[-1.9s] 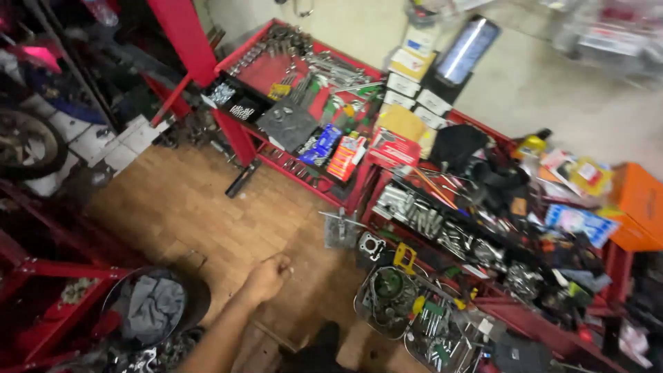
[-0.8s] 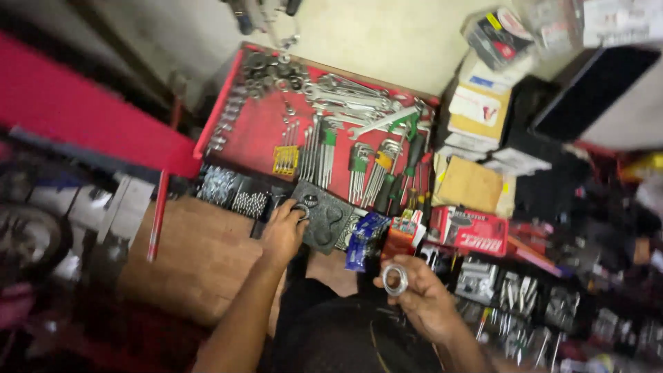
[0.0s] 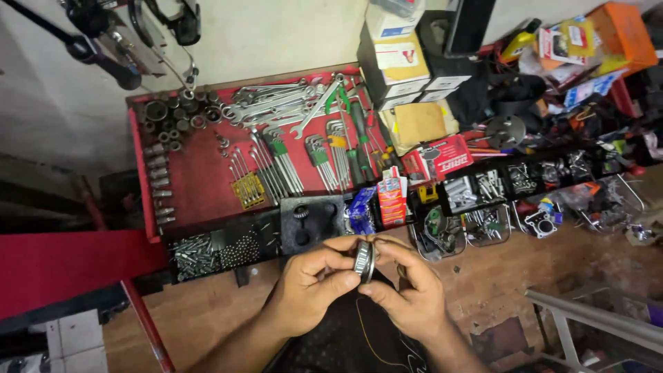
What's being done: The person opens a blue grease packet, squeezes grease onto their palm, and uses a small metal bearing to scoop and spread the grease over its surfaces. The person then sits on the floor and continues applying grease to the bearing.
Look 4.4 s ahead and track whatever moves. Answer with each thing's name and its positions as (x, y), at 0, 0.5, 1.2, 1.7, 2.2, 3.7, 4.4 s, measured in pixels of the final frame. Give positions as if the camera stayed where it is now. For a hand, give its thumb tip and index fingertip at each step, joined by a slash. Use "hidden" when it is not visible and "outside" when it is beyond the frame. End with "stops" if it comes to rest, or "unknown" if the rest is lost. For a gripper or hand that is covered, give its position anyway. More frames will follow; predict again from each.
tapered roller bearing: (362, 258) (399, 255) (415, 255) (413, 245) (422, 243) (467, 252) (472, 261)
steel bearing race ring: (370, 262) (406, 257) (422, 255) (418, 247) (425, 246) (461, 255) (466, 263)
left hand: (356, 277)/(359, 269) (395, 273)/(396, 264) (412, 275)/(416, 232) (411, 260)/(414, 221) (426, 260)/(428, 219) (518, 277)/(492, 234) (515, 286)/(495, 246)
right hand: (364, 288)/(378, 245) (396, 282)/(415, 241) (410, 279)/(426, 239) (414, 273)/(424, 226) (418, 271)/(426, 224) (441, 266)/(431, 219) (450, 277)/(435, 229)

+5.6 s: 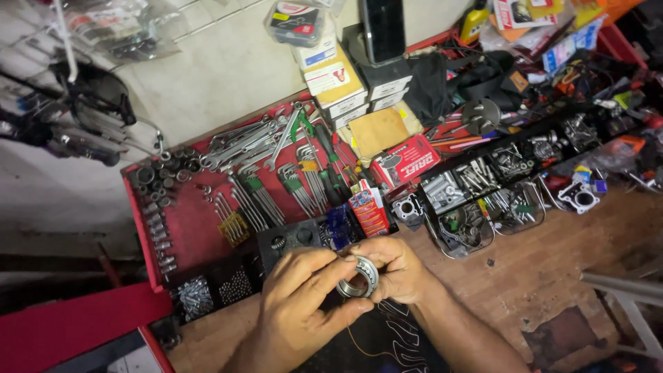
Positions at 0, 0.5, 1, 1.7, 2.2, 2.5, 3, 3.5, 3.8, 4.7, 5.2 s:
tapered roller bearing: (356, 277) (297, 269) (263, 297) (297, 284) (295, 263) stops
steel bearing race ring: (363, 277) (318, 266) (408, 169) (403, 165) stops
blue grease packet: (339, 219) (339, 219) (339, 219) (339, 219) (339, 219) (339, 219) (339, 219) (339, 219) (339, 219) (339, 219) (360, 248)
blue grease packet: (345, 249) (345, 249) (345, 249) (345, 249) (345, 249) (345, 249) (345, 249) (345, 249) (345, 249) (345, 249) (370, 250)
left hand: (369, 299)/(350, 263) (296, 284)/(290, 258) (251, 307)/(259, 281) (285, 281)/(289, 279) (299, 261)/(295, 253) (291, 268)/(286, 257) (294, 302)/(297, 293) (365, 318)/(370, 310) (363, 283)/(370, 310) (356, 298)/(355, 270) (351, 254)/(353, 247)
right hand: (377, 300)/(355, 251) (322, 280)/(313, 253) (392, 174)/(406, 163) (386, 244)/(390, 253) (414, 235)/(380, 238) (419, 241)/(368, 237) (386, 301)/(352, 285) outside/(350, 323) outside/(383, 314) (486, 350)/(494, 336) (409, 317)/(415, 293)

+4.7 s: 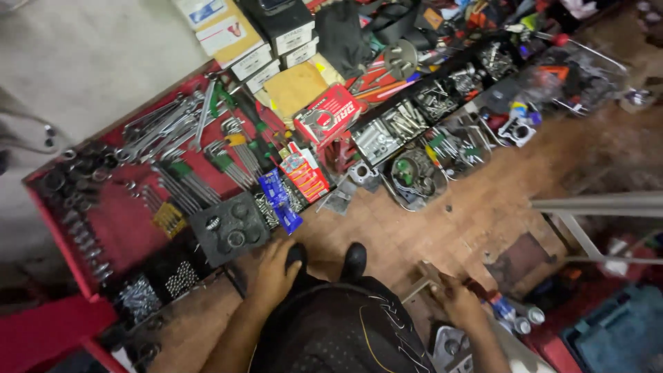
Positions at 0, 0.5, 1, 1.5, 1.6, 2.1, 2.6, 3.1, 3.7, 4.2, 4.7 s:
blue grease packet: (272, 188) (287, 213) (359, 198) (316, 232) (313, 230) (272, 197) (272, 211) (286, 213) (314, 253) (300, 280) (277, 299)
blue grease packet: (287, 218) (295, 210) (334, 263) (337, 295) (335, 292) (336, 274) (329, 278) (339, 269) (363, 274) (336, 307) (300, 287)
left hand: (298, 263)/(293, 237) (271, 219)/(274, 211) (293, 306)/(297, 300) (299, 243)/(306, 239) (294, 239)/(299, 237) (256, 207)/(261, 211) (255, 219)/(261, 219) (262, 231)/(267, 227) (296, 274)/(300, 258) (282, 292)/(283, 288) (270, 305)/(261, 310)
right hand: (431, 286)/(439, 272) (340, 268)/(346, 245) (337, 238)/(329, 223) (322, 278)/(310, 263) (323, 279)/(310, 262) (362, 267)/(324, 245) (341, 294)/(320, 252) (356, 268)/(340, 252) (361, 279)/(346, 266) (327, 333)/(321, 275) (280, 302)/(300, 296)

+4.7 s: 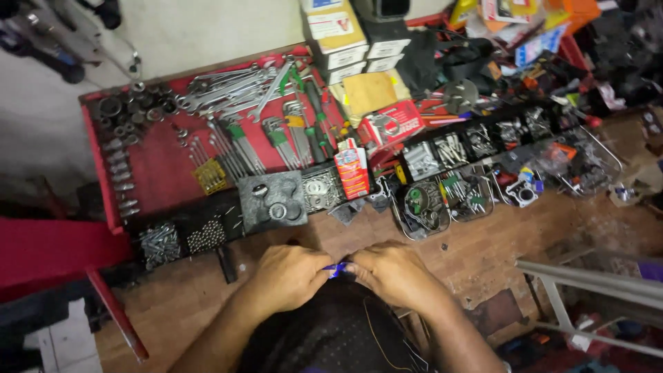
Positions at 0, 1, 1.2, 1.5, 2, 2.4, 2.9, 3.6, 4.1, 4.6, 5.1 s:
blue grease packet: (331, 269) (267, 224) (296, 216) (327, 219) (351, 236) (352, 246) (341, 266) (328, 262) (329, 267) stops
blue grease packet: (343, 267) (333, 189) (324, 192) stops
left hand: (333, 271)/(318, 275) (266, 209)/(273, 208) (291, 205)/(294, 200) (321, 214)/(321, 196) (358, 244)/(355, 222) (358, 247)/(355, 229) (304, 226)/(333, 218) (261, 207)/(324, 207) (259, 198)/(337, 201) stops
right hand: (347, 269)/(362, 270) (337, 178)/(344, 162) (311, 218)/(309, 204) (335, 232)/(336, 237) (359, 243)/(358, 247) (365, 249)/(358, 243) (347, 263)/(344, 258) (332, 262)/(332, 263) (326, 265)/(329, 266) (324, 266)/(330, 261) (325, 264)/(326, 269)

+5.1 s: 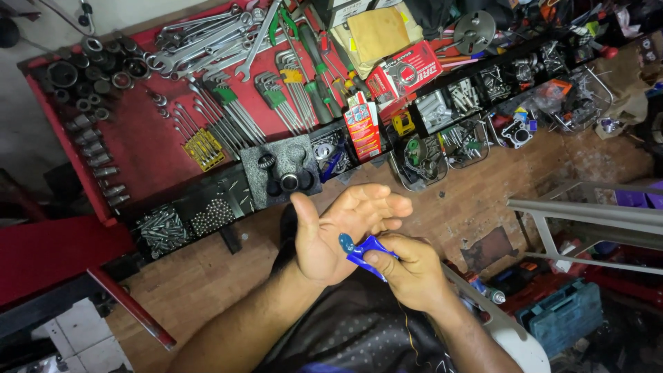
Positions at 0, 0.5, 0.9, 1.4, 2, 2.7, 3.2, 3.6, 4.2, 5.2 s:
tapered roller bearing: (289, 182) (289, 182) (289, 182) (289, 182) (293, 182) (299, 182) (305, 228) (414, 287) (428, 302) (398, 320)
blue grease packet: (371, 256) (373, 246) (383, 238) (408, 248) (358, 183) (336, 158) stops
left hand: (293, 201)/(385, 193) (290, 195)/(384, 186) (300, 198)/(392, 177) (329, 234)/(415, 202) (212, 228)/(275, 184) (99, 166)/(184, 127) (160, 198)/(276, 156) (286, 280)/(419, 238) (364, 286)/(470, 248) (320, 246)/(417, 226)
right hand: (370, 255)/(368, 258) (369, 246)/(365, 244) (381, 242)/(378, 230) (403, 251)/(402, 246) (362, 176)/(361, 174) (303, 184)/(303, 169) (326, 243)/(314, 222) (407, 302)/(403, 267) (430, 318)/(425, 286) (408, 332)/(397, 308)

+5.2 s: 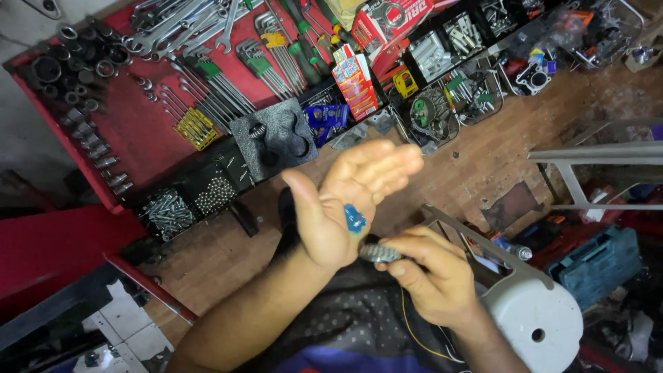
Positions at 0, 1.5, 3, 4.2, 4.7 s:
tapered roller bearing: (380, 253) (356, 228) (366, 216) (372, 205) (363, 217)
left hand: (285, 181)/(389, 151) (283, 173)/(367, 141) (274, 186)/(354, 137) (273, 168)/(363, 128) (276, 185)/(361, 146)
right hand: (392, 264)/(382, 244) (363, 246)/(362, 225) (375, 235)/(368, 216) (385, 220)/(379, 206) (371, 237)/(364, 215)

